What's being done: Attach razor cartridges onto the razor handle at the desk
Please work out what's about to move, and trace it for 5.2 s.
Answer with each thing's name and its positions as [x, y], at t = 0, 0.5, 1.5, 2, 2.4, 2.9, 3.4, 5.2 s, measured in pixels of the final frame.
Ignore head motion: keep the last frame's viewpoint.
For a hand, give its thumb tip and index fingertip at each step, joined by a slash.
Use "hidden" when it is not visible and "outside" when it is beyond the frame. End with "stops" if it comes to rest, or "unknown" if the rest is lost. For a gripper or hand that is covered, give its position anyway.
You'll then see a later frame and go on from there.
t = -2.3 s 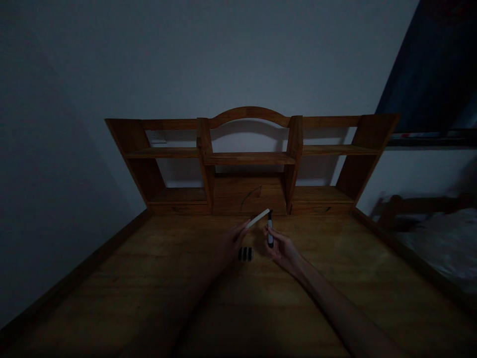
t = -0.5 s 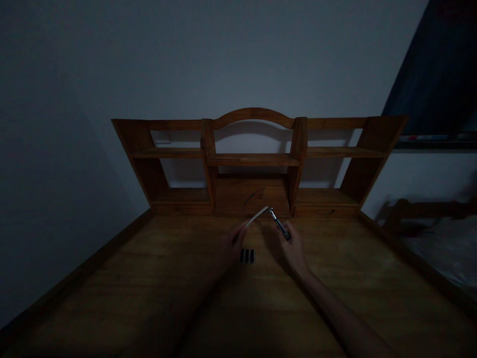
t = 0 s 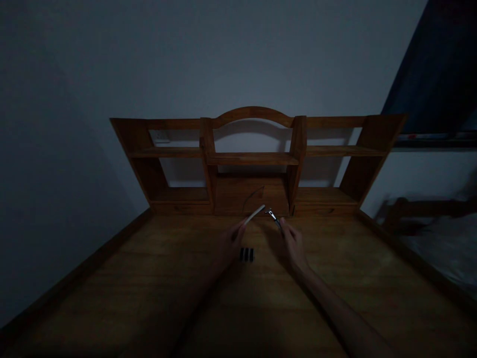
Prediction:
right hand: [283, 222]/[280, 234] [283, 221]/[282, 237] [279, 223]/[282, 238] [279, 223]/[284, 238] [275, 230]/[283, 240] [277, 232]/[282, 239] [279, 223]/[279, 238] [278, 225]/[276, 241]

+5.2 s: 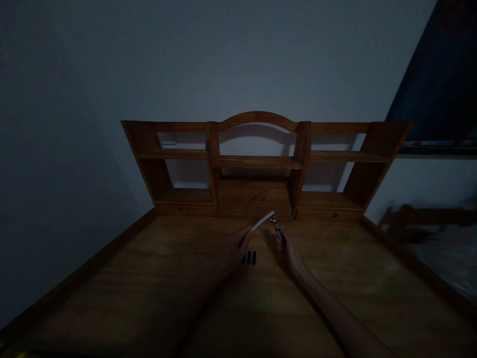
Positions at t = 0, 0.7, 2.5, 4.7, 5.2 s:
silver and black razor handle: [278, 231] [281, 230] hidden [284, 236] [284, 242]

